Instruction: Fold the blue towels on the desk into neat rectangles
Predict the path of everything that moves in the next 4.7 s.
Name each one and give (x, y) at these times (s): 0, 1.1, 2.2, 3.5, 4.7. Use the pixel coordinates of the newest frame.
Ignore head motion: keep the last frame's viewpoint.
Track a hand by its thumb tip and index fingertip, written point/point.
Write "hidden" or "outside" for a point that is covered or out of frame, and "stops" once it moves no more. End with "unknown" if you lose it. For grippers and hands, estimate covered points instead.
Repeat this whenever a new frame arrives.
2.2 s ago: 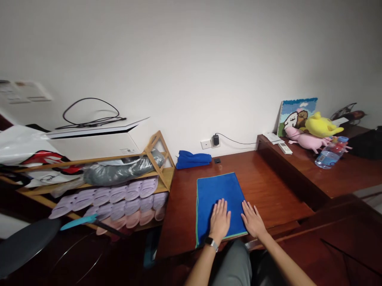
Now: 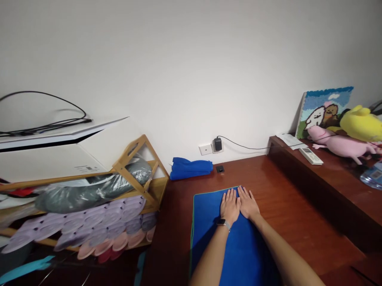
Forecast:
left hand: (238, 198)/(236, 188) (210, 201)/(209, 190) (204, 214)/(198, 203) (216, 242)/(210, 223) (194, 260)/(192, 241)

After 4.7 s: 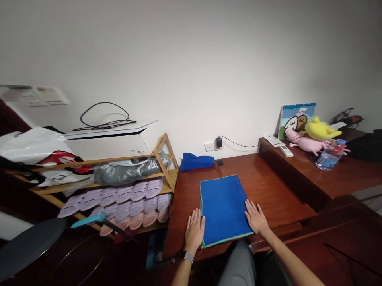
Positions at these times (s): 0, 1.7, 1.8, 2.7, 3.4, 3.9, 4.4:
blue towel with green trim: (224, 208) (256, 170) stops
plain blue towel with white tag: (196, 160) (196, 160) (196, 160) (195, 162) (209, 199) (216, 213) (224, 215)
right hand: (246, 212)/(245, 202) (248, 170)/(248, 165) (246, 170)/(246, 165) (209, 159)/(211, 159) (221, 217)/(216, 215) (231, 237)/(228, 231) (243, 225)/(243, 222)

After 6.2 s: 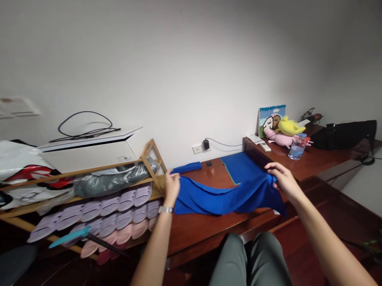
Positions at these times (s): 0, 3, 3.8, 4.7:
plain blue towel with white tag: (226, 199) (220, 204) stops
left hand: (189, 174)/(188, 174) (174, 194)/(172, 198) (185, 200)/(184, 194) (181, 203)/(179, 196)
right hand: (264, 170)/(262, 170) (251, 173)/(251, 173) (211, 190)/(209, 184) (249, 178)/(249, 173)

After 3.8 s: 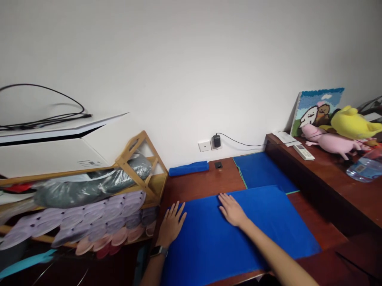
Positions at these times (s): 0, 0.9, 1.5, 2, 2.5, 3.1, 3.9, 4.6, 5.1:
left hand: (185, 214)/(185, 203) (179, 217)/(179, 205) (183, 220)/(180, 208) (182, 220)/(180, 208) (185, 243)/(183, 226) (169, 259)/(171, 240) outside/(168, 263) (185, 218)/(185, 206) (183, 218)/(184, 206)
right hand: (220, 207)/(218, 196) (273, 192)/(272, 184) (234, 206)/(232, 195) (271, 194)/(271, 185) (229, 233)/(227, 216) (290, 225)/(290, 210) (281, 242)/(277, 223) (233, 211)/(231, 196) (263, 194)/(262, 185)

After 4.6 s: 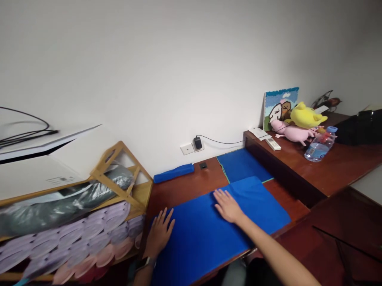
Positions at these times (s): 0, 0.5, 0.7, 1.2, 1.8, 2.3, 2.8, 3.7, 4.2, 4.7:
plain blue towel with white tag: (216, 226) (216, 226) (216, 226) (216, 226) (216, 226) (216, 226) (216, 226) (216, 226) (213, 219) (212, 220)
left hand: (171, 222)/(171, 211) (170, 223)/(170, 211) (170, 223)/(170, 211) (171, 222)/(169, 211) (170, 221)/(169, 210) (168, 222)/(169, 210) (169, 221)/(168, 210) (257, 244)/(260, 229) unknown
right hand: (215, 206)/(213, 193) (244, 187)/(243, 179) (253, 184)/(254, 176) (235, 185)/(235, 176) (194, 214)/(194, 202) (251, 186)/(252, 178) (254, 186)/(255, 178) (272, 215)/(269, 205) (255, 174)/(255, 176) (255, 171)/(252, 171)

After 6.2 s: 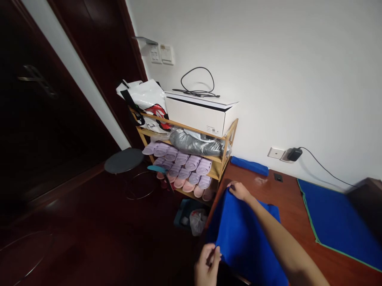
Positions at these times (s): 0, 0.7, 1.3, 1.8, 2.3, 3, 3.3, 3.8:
plain blue towel with white tag: (248, 237) (241, 232) (253, 242) (336, 249) outside outside outside (286, 253)
left hand: (217, 248)/(217, 250) (204, 247)/(208, 247) (204, 238)/(207, 240) (262, 185)/(263, 186) (311, 207)/(295, 190) (315, 225)/(293, 209) (309, 229)/(286, 214) (255, 195)/(252, 194)
right hand: (231, 188)/(227, 188) (226, 191)/(222, 190) (253, 191)/(250, 190) outside outside outside outside (308, 214)/(302, 212)

